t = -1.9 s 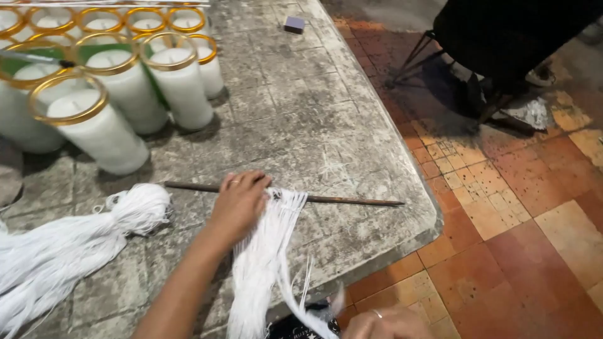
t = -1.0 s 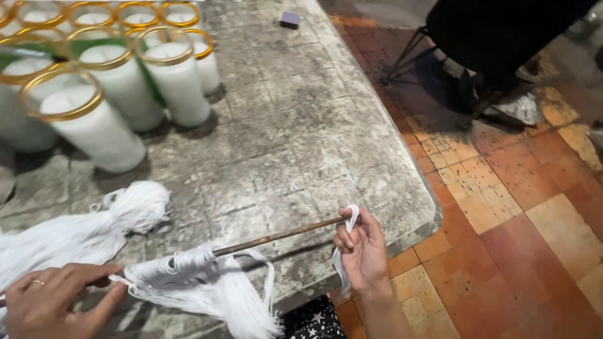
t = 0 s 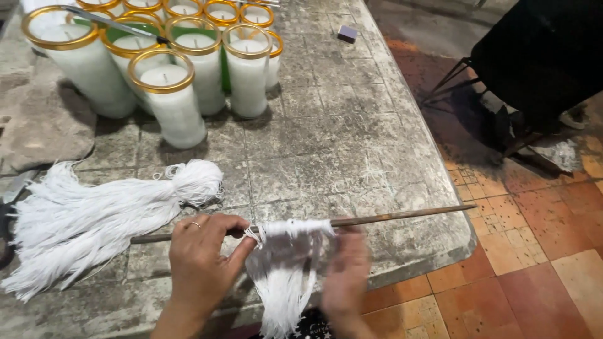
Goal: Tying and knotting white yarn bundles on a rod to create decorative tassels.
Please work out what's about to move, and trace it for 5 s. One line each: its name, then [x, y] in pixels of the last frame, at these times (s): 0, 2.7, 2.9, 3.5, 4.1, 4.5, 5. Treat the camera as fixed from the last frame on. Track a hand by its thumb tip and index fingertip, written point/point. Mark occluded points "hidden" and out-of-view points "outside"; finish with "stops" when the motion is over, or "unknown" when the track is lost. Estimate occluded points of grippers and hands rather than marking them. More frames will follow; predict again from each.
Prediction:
wooden rod with looped white yarn: [300, 227] [298, 194] stops
large knotted white yarn bundle: [113, 212] [166, 215] [177, 234] [247, 195] [206, 225] [223, 187] [173, 210]
left hand: [255, 235]/[246, 224] [194, 231]/[193, 200] [199, 269]/[190, 228] [128, 237]/[112, 204] [222, 234]/[186, 174] [106, 252]/[97, 204] [173, 241]/[160, 216]

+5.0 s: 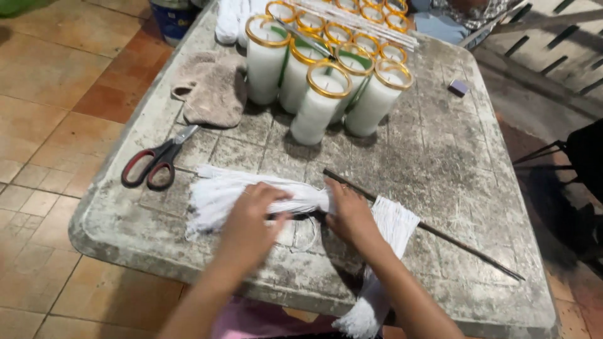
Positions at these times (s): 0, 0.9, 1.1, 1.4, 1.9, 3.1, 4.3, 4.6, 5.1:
large knotted white yarn bundle: [256, 196] [271, 195] [257, 195] [286, 199] [275, 209] [250, 208] [240, 203] stops
single white yarn strand: hidden hidden hidden hidden hidden hidden [327, 222] [335, 216] [359, 207]
left hand: [287, 222]/[288, 198] [218, 210]/[231, 184] [283, 215]/[295, 193] [255, 211]/[267, 185] [175, 191]/[189, 171] [290, 229]/[296, 222] [289, 202]/[297, 184] [303, 216]/[315, 198] [302, 212]/[314, 195]
right hand: [328, 222]/[326, 181] [349, 211]/[361, 193] [320, 225]/[327, 191] [331, 222]/[329, 202] [334, 244]/[325, 223] [344, 227]/[342, 222] [334, 233]/[333, 233] [348, 222]/[345, 214] [386, 226]/[380, 211]

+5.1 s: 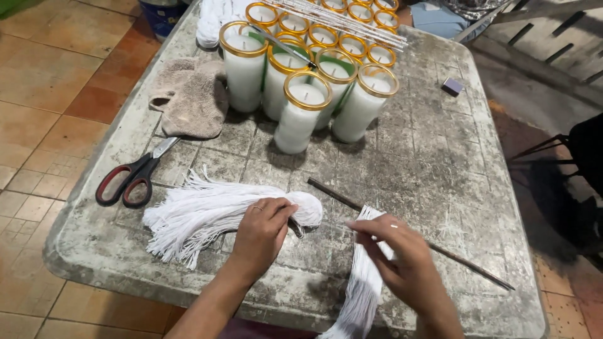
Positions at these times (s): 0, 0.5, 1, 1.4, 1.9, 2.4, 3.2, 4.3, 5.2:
single white yarn strand: [334, 224] [350, 212] [450, 210] [598, 229] outside outside outside outside outside
left hand: [285, 222]/[295, 205] [325, 203]/[350, 195] [436, 202]/[428, 219] [533, 202]/[527, 223] outside outside outside outside outside
right hand: [362, 244]/[355, 229] [365, 220]/[360, 209] [473, 217]/[471, 230] outside outside outside outside outside outside

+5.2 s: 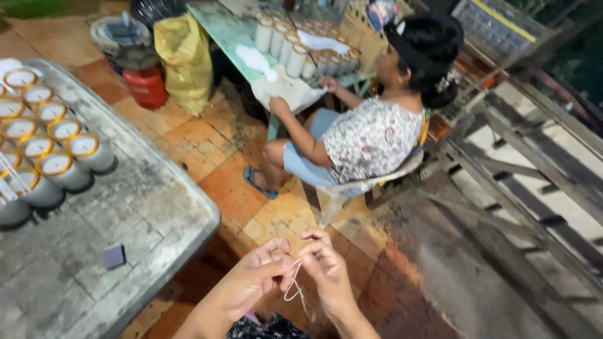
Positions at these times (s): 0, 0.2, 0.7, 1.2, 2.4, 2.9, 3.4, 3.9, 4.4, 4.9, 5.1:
single white yarn strand: [295, 285] [299, 210] [293, 168] [317, 143] [190, 215] outside hidden hidden hidden hidden hidden
left hand: [292, 265]/[286, 254] [246, 228]/[250, 218] [231, 187]/[238, 182] [259, 165]/[258, 169] [131, 247]/[137, 250] outside unknown
right hand: [305, 254]/[304, 256] [349, 189]/[351, 192] [367, 138]/[368, 144] [392, 114]/[390, 114] [222, 174]/[223, 175] outside unknown

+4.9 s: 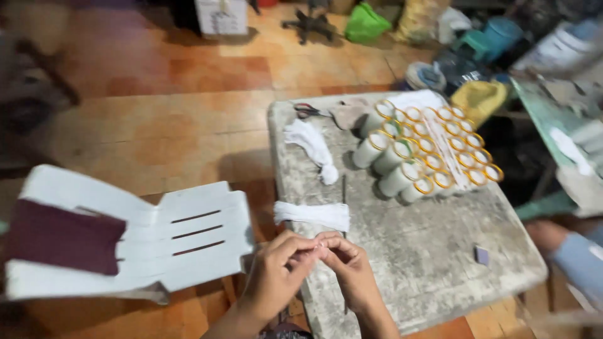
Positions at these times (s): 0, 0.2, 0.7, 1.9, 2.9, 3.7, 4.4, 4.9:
single white yarn strand: [319, 246] [344, 231] [375, 175] [312, 179] [316, 179] [321, 193] hidden hidden
single white yarn strand: hidden hidden hidden hidden hidden hidden [314, 179] [298, 164]
left hand: [321, 255]/[319, 245] [347, 218]/[341, 220] [378, 157]/[375, 161] [315, 150]/[314, 151] [308, 169]/[303, 176] [312, 160]/[312, 162] [321, 163]/[326, 166] [325, 157]/[331, 168]
right hand: [321, 252]/[317, 253] [346, 219]/[344, 228] [386, 168]/[380, 175] [318, 184]/[324, 190] [324, 169]/[325, 170] [326, 198]/[325, 198] [308, 186]/[309, 189] [309, 163]/[311, 168]

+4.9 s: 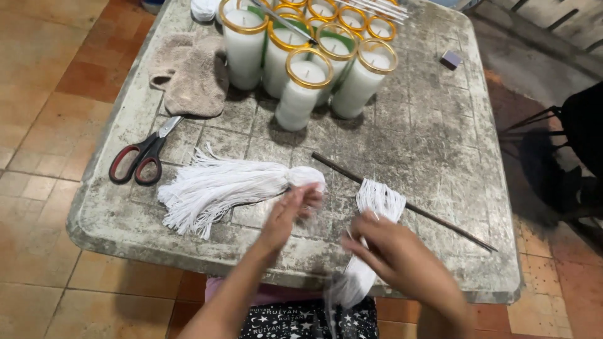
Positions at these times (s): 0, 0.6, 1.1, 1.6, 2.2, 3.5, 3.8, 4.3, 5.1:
single white yarn strand: [334, 273] [326, 212] [332, 223] [300, 215] [297, 216] [313, 218] [311, 228] [314, 232] [317, 229]
left hand: [307, 191]/[321, 185] [261, 219]/[263, 212] [260, 225]/[261, 215] [277, 220]/[277, 217] [266, 219]/[259, 219] [267, 225]/[260, 225] [294, 233]/[288, 224] [300, 230]/[294, 229] [303, 231]/[305, 228]
right hand: [345, 249]/[353, 246] [388, 216]/[396, 212] [281, 218]/[283, 209] [292, 223]/[298, 221] [293, 223]/[298, 221] [345, 211]/[333, 221] [298, 240]/[296, 237] [303, 243]/[300, 237] [304, 238]/[301, 233]

